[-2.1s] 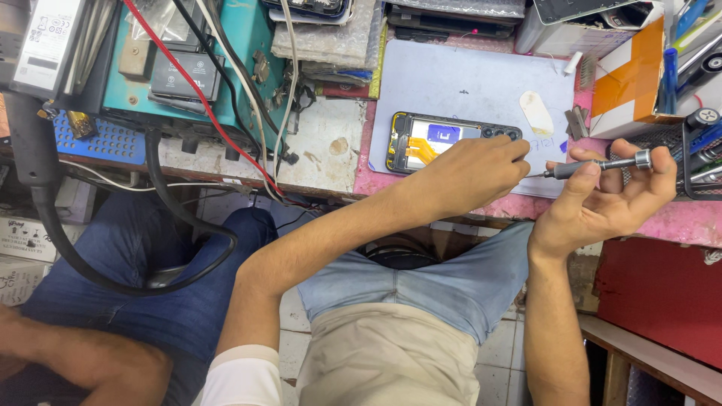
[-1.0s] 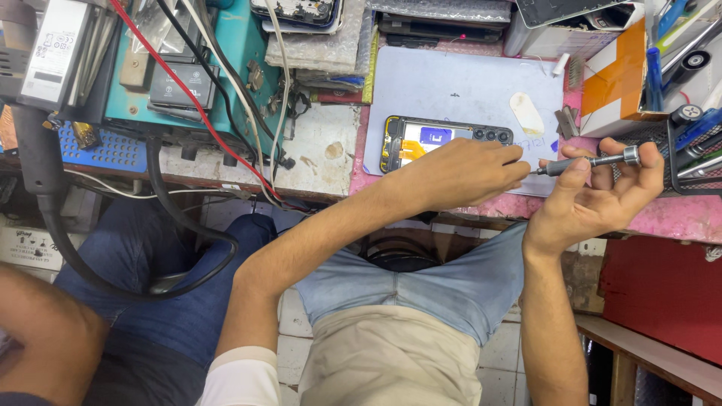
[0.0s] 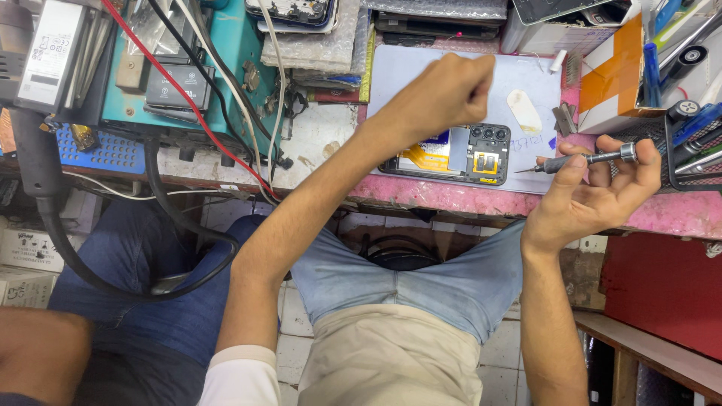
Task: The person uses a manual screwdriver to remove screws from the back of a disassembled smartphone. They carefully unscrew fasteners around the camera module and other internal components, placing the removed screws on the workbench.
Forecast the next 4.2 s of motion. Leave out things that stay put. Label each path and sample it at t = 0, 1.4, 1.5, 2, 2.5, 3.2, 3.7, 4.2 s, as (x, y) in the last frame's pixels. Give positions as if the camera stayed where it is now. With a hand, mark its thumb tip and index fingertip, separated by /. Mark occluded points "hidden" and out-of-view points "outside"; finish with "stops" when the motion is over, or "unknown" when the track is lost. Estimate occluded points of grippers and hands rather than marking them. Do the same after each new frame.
precision screwdriver with grey grip: (583, 159) (521, 159) (515, 160) (515, 162) (481, 134) (487, 134) (490, 132) (497, 135)
left hand: (481, 101)/(476, 95) (468, 187)/(485, 120) (467, 186)/(484, 115) (465, 187)/(484, 119) (466, 190)/(480, 92) (468, 187)/(466, 80) (467, 189)/(467, 83) (461, 190)/(472, 91)
right hand: (579, 154)/(641, 149) (497, 161)/(550, 158) (493, 162)/(543, 159) (490, 162)/(536, 158) (471, 146)/(484, 115) (486, 145)/(486, 111) (498, 159)/(480, 104) (496, 151)/(508, 116)

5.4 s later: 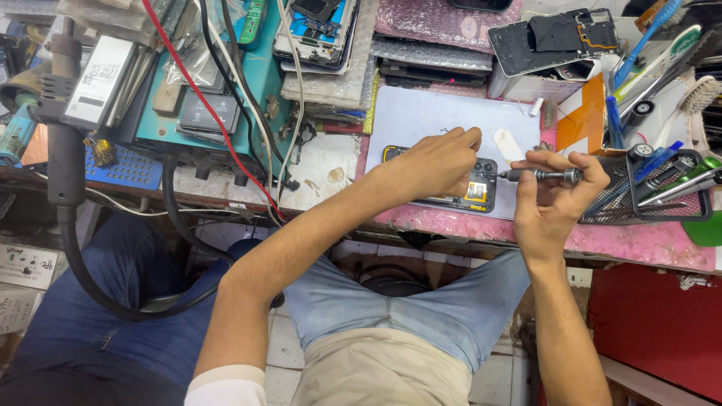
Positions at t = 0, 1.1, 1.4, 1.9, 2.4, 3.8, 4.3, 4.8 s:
precision screwdriver with grey grip: (538, 176) (526, 152) (521, 159) (517, 155) (517, 155) (533, 160) (543, 166) (560, 178)
left hand: (459, 177)/(457, 168) (432, 127)/(427, 125) (431, 120)/(431, 117) (434, 121)/(447, 113) (473, 183)/(481, 167) (475, 183)/(486, 164) (488, 175)/(486, 169) (494, 172)/(489, 163)
right hand: (526, 172)/(565, 164) (500, 159)/(525, 130) (499, 167)/(526, 138) (510, 166)/(521, 135) (511, 173)/(523, 141) (528, 176)/(543, 148) (533, 171)/(559, 155) (551, 180)/(583, 173)

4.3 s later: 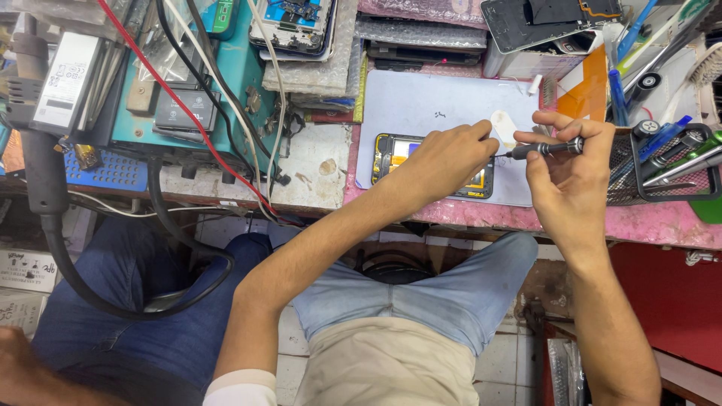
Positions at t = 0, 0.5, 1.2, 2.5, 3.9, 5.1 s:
precision screwdriver with grey grip: (544, 149) (561, 160) (557, 170) (540, 170) (544, 153) (548, 165)
left hand: (486, 159)/(483, 153) (492, 155)/(486, 146) (482, 156)/(472, 152) (457, 206)/(461, 139) (482, 174)/(483, 151) (480, 152)/(492, 138)
right hand: (533, 154)/(560, 136) (552, 163)/(586, 154) (546, 166)/(584, 172) (529, 168)/(559, 164) (532, 157)/(561, 147) (535, 165)/(564, 169)

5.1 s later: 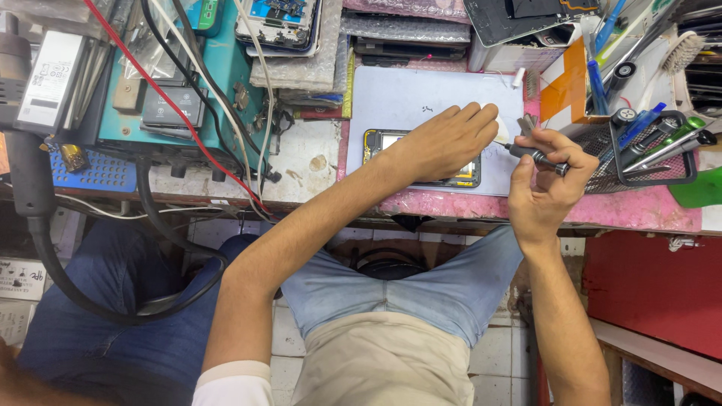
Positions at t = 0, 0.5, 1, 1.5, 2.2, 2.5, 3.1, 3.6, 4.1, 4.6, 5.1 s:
precision screwdriver with grey grip: (536, 157) (540, 157) (535, 156) (528, 158) (529, 158) (528, 160) (527, 159) (503, 166) (495, 172) (480, 165) (492, 186)
left hand: (469, 146)/(480, 132) (415, 85)/(411, 74) (412, 101)/(424, 85) (447, 144)/(448, 139) (435, 143)/(439, 135) (427, 146)/(433, 136) (433, 149)/(450, 132) (438, 149)/(446, 137) (440, 148)/(447, 138) (441, 148)/(435, 145) (445, 148)/(445, 139)
right hand: (524, 157)/(551, 160) (527, 156)/(555, 160) (524, 156)/(552, 157) (515, 157)/(546, 158) (517, 156)/(547, 160) (515, 158)/(546, 161) (517, 156)/(547, 163) (490, 164)/(519, 172) (483, 170)/(506, 182) (476, 181)/(484, 187) (483, 178)/(493, 190)

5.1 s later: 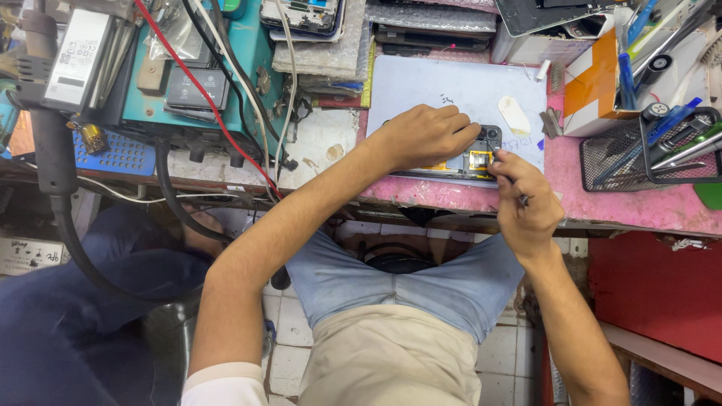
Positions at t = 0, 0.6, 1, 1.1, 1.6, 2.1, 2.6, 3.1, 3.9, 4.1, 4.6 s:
precision screwdriver with grey grip: (510, 180) (518, 170) (478, 171) (474, 173) (481, 177) (503, 172) (504, 168) (545, 158) (524, 130) (526, 131) (521, 135)
black camera lens cover: (489, 133) (489, 133) (489, 133) (489, 133) (489, 133) (503, 99) (510, 82) (492, 82) stops
left hand: (462, 141)/(462, 131) (461, 141)/(463, 131) (459, 140)/(461, 132) (458, 141)/(461, 132) (458, 140)/(457, 132) (495, 112)/(502, 103) (486, 84)/(508, 70) (449, 166)/(453, 117) (420, 183)/(416, 103) stops
right hand: (501, 171)/(511, 184) (511, 166)/(530, 179) (483, 183)/(483, 186) (471, 194)/(472, 191) (463, 199)/(467, 196) (488, 192)/(483, 197) (489, 192)/(483, 198) (531, 159)/(567, 150) (517, 128)/(547, 96) stops

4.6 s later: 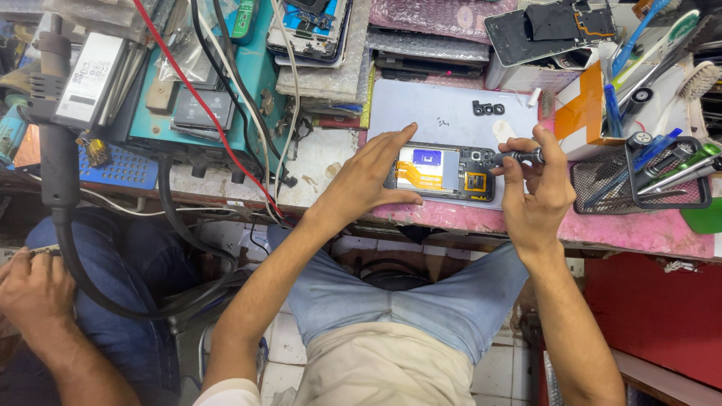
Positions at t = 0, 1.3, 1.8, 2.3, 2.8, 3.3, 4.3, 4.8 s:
precision screwdriver with grey grip: (516, 158) (514, 143) (511, 138) (508, 136) (514, 138) (519, 137) (556, 135) (554, 135)
left hand: (419, 202)/(414, 124) (420, 201)/(413, 126) (421, 201)/(413, 126) (422, 201)/(414, 127) (423, 201)/(420, 134) (464, 156)/(476, 148) (488, 154)/(489, 143) (445, 111)/(437, 109)
right hand: (510, 156)/(536, 125) (524, 161)/(535, 102) (500, 146)/(536, 99) (508, 151)/(526, 111) (519, 152)/(537, 110) (526, 151)/(552, 109) (552, 138)/(601, 116) (551, 139)/(599, 114)

